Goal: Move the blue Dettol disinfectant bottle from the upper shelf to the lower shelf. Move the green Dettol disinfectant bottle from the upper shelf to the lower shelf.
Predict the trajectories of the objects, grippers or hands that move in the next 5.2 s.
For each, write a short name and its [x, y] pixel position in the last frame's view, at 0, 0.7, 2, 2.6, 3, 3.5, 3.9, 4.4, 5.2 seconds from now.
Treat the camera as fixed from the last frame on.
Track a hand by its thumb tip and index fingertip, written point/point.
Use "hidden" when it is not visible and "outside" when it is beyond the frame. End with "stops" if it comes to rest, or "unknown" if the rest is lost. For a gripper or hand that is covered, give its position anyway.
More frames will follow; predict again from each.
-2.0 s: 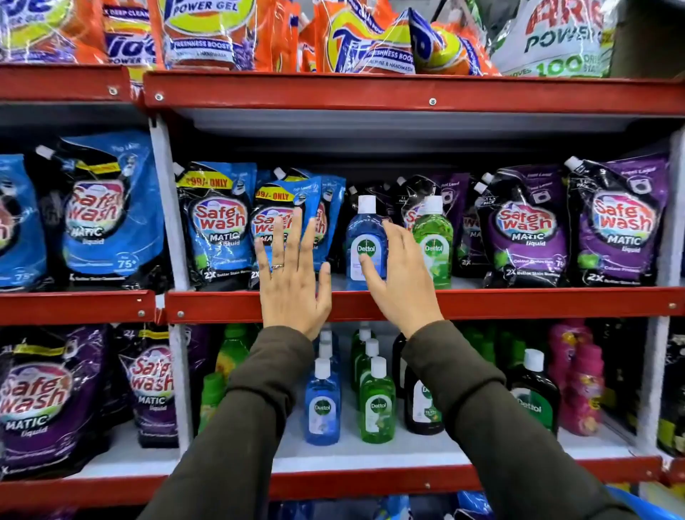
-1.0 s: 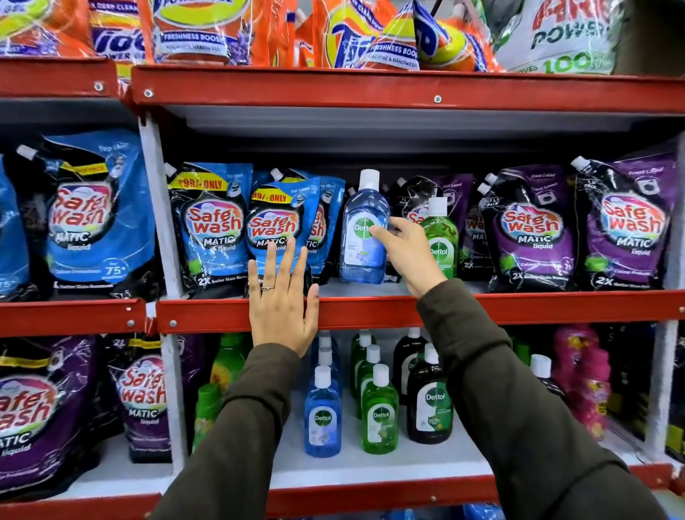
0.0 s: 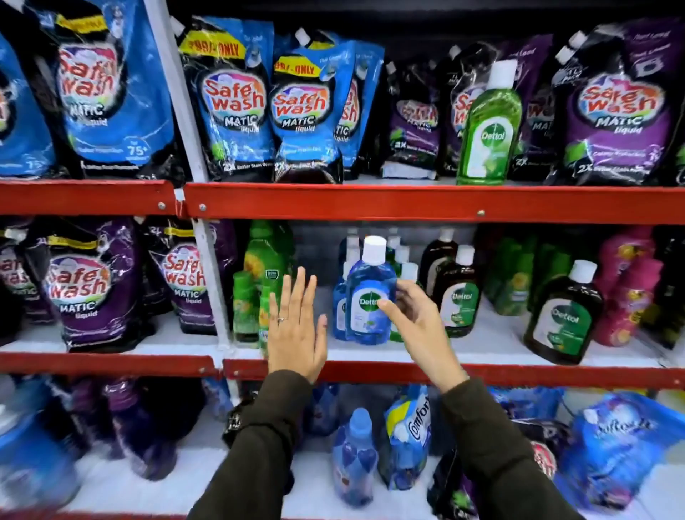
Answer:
blue Dettol bottle: [369, 295] [347, 321] hidden hidden hidden hidden [343, 321] stops
green Dettol bottle: [491, 129] [491, 129] [491, 129] [486, 137] [494, 103] [476, 207] [433, 304] [412, 324] [409, 324]
left hand: [320, 316]/[309, 276] [338, 358]/[318, 324] [410, 219]/[394, 175] [416, 205]/[406, 171] [416, 204]/[406, 167] [402, 243]/[389, 199] [380, 346]/[369, 307] [392, 391]/[382, 354] [392, 393]/[381, 358]
right hand: [381, 303]/[382, 286] [358, 328]/[360, 313] [471, 200]/[480, 178] [491, 138]/[502, 130] [506, 102]/[507, 93] [485, 208]/[482, 189] [444, 313]/[442, 291] [422, 330]/[425, 316] [418, 330]/[423, 310]

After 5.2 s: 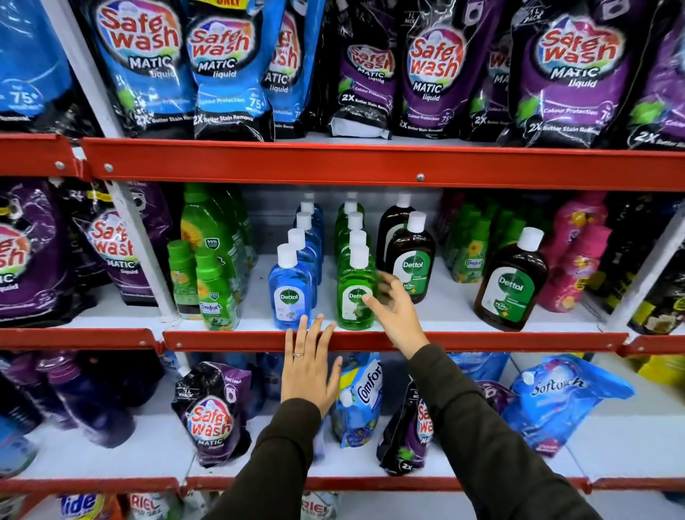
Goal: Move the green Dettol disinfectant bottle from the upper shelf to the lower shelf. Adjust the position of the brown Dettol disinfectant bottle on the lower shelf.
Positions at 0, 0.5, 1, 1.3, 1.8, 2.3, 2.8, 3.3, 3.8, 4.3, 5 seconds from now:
brown Dettol bottle: [512, 282] [512, 282] [522, 280] [455, 273] [424, 282] [424, 282] [422, 282] stops
left hand: [338, 360]/[330, 326] [345, 356]/[329, 326] [345, 356]/[330, 325] [344, 357]/[330, 325] [342, 357]/[330, 324] [432, 330]/[406, 286] [413, 284]/[387, 269] [421, 290]/[389, 270] [364, 314]/[344, 288] [346, 285]/[337, 273] [282, 312]/[274, 292]
right hand: [366, 298]/[373, 277] [514, 275]/[566, 267] [490, 287]/[511, 279] [437, 289]/[448, 267] [417, 301]/[422, 276] [457, 278]/[458, 267] [452, 284]/[440, 269] [446, 286]/[440, 273] [419, 309]/[407, 288] [373, 296]/[377, 285] [362, 315]/[348, 304]

